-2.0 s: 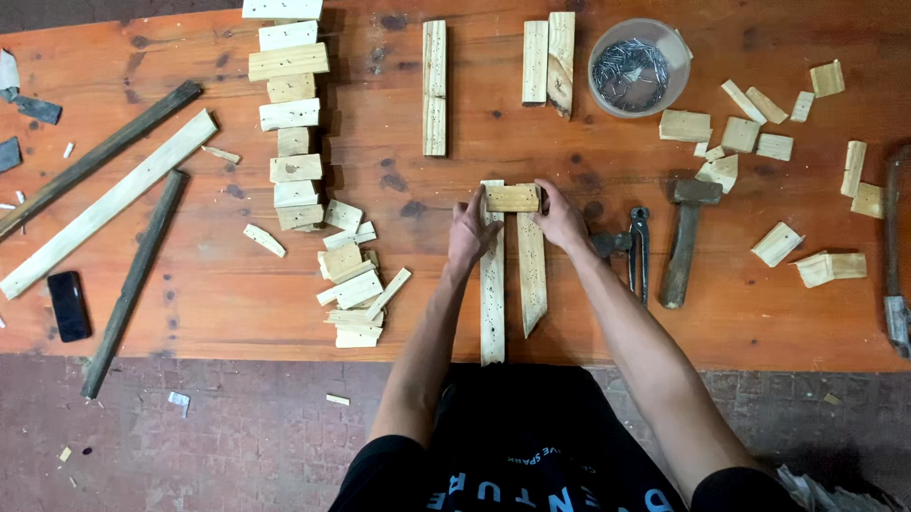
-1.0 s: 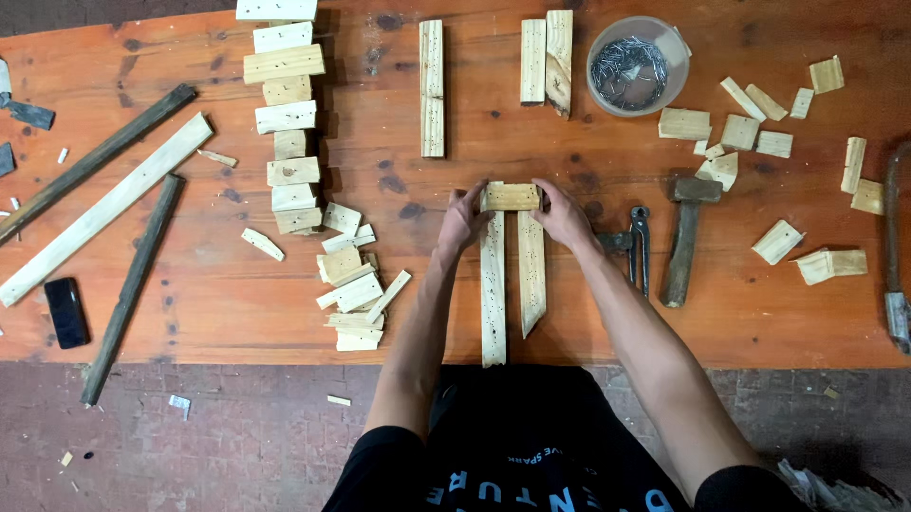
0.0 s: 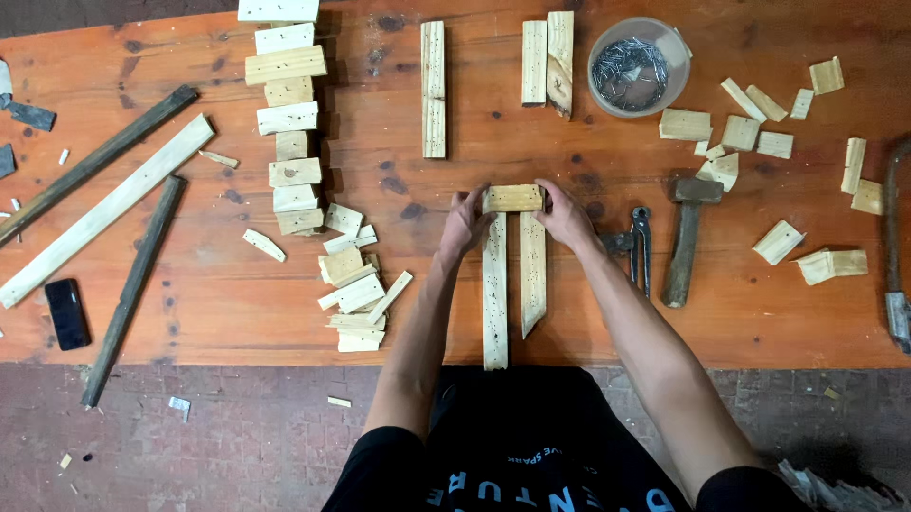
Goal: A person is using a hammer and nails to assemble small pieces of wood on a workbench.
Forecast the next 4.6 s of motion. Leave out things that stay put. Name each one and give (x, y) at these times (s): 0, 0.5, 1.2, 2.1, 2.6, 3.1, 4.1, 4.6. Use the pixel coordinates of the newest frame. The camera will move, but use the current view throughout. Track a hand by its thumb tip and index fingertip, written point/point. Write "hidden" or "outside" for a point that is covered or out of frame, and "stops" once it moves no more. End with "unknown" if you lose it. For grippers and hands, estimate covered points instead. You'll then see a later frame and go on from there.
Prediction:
left hand: (495, 215)/(488, 184) (494, 222)/(475, 197) (580, 188)/(572, 182) (598, 125)/(591, 124) (588, 136)/(584, 136) (585, 141)/(581, 141) (619, 171)/(614, 167) (550, 212)/(546, 208)
right hand: (533, 214)/(535, 179) (536, 227)/(548, 196) (601, 194)/(606, 183) (631, 73)/(629, 76) (633, 65)/(632, 63) (634, 62)/(630, 67) (622, 166)/(630, 166) (604, 244)/(614, 247)

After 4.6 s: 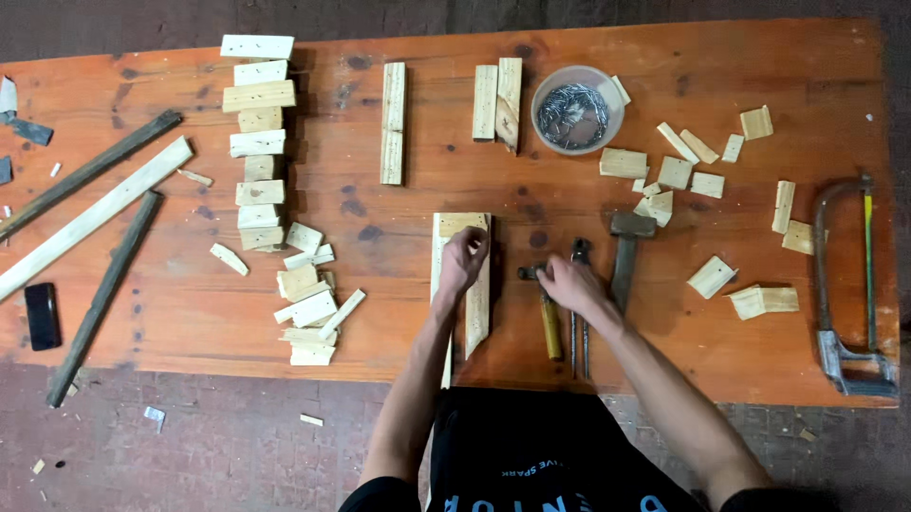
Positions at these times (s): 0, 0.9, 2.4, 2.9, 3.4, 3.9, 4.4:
yellow-handled hammer: (548, 307) (550, 297) (551, 295) (551, 291) (528, 274) (482, 251) (473, 250)
left hand: (489, 241)/(486, 238) (440, 225)/(443, 222) (448, 224)/(448, 222) stops
right hand: (538, 274)/(549, 277) (533, 314)/(554, 297) (537, 311)/(557, 296) (538, 309)/(556, 296) (506, 278)/(518, 287) (469, 250)/(473, 262) (456, 250)/(465, 259)

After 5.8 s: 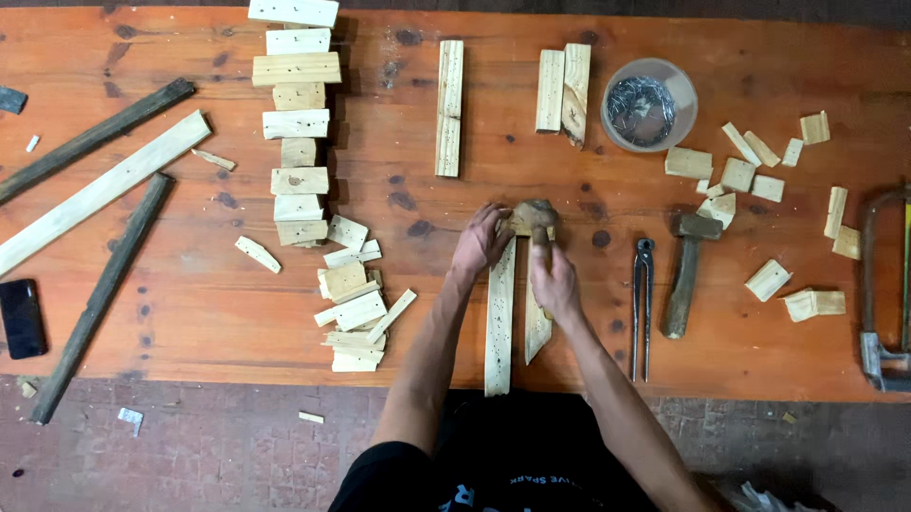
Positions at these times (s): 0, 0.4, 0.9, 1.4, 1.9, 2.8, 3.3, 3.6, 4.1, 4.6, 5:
yellow-handled hammer: (539, 245) (532, 240) (541, 241) (541, 247) (557, 260) (597, 311) (601, 309) (599, 308) (603, 308) stops
left hand: (515, 234)/(513, 215) (512, 231)/(507, 216) (513, 238)/(509, 218) (513, 234)/(507, 211) (515, 235)/(510, 215) (517, 230)/(511, 216) (521, 290)/(489, 260) (523, 288)/(493, 261) stops
right hand: (537, 249)/(532, 264) (534, 240)/(529, 256) (547, 246)/(530, 275) (545, 244)/(530, 280) (560, 259)/(546, 282) (588, 321)/(604, 324) (596, 315)/(609, 317) (594, 314)/(609, 317) (596, 315)/(612, 313) (589, 313)/(605, 307) (554, 316)/(565, 307)

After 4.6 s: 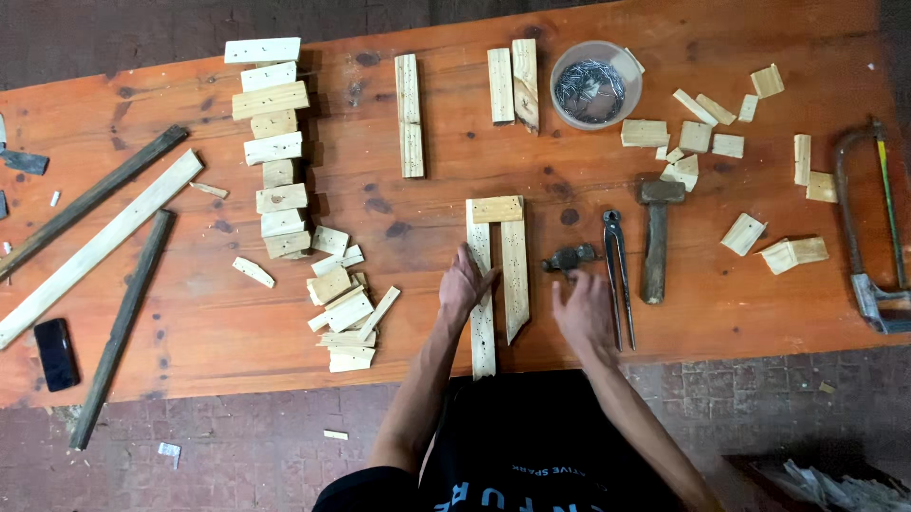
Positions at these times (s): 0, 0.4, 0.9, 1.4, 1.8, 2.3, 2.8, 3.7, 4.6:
left hand: (497, 270)/(464, 249) (493, 263)/(459, 251) (529, 244)/(523, 242) (579, 159)/(574, 163) (579, 158)/(575, 165) (575, 146)/(571, 154) (573, 150)/(570, 158) (578, 138)/(571, 120) (515, 238)/(512, 235)
right hand: (555, 284)/(571, 276) (522, 291)/(532, 281) (568, 249)/(576, 250) (621, 119)/(625, 117) (591, 98)/(590, 103) (585, 102)/(585, 105) (590, 95)/(589, 100) (585, 116)/(586, 123) (537, 246)/(540, 250)

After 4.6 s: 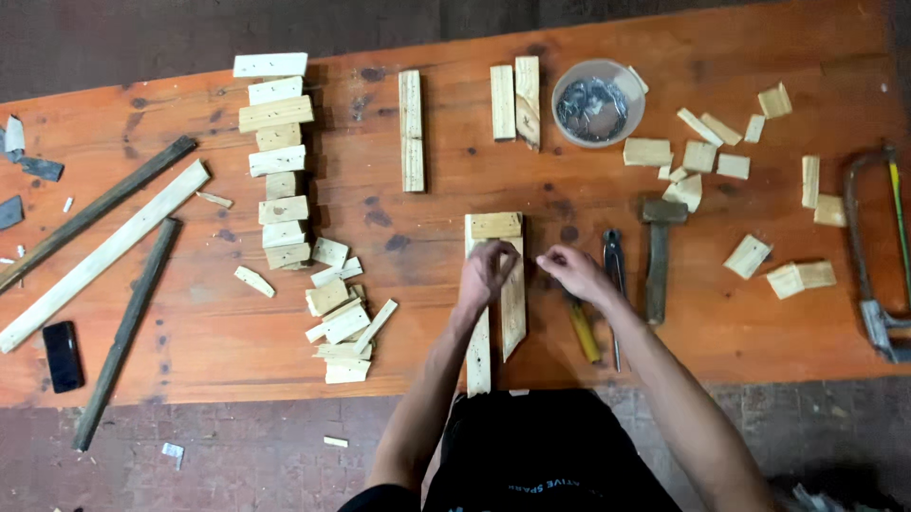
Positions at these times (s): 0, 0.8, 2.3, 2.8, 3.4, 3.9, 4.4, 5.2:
yellow-handled hammer: (576, 311) (573, 302) (579, 289) (536, 248) (531, 247) stops
left hand: (515, 256)/(513, 253) (505, 228)/(508, 225) (507, 232)/(508, 227) (507, 233)/(507, 229) (503, 238)/(503, 233) (503, 234)/(506, 231) stops
right hand: (537, 265)/(541, 268) (568, 327)/(586, 310) (569, 293)/(571, 312) (542, 252)/(534, 276) (532, 253)/(525, 274) (537, 248)/(528, 270) (537, 235)/(528, 259) (537, 241)/(528, 266)

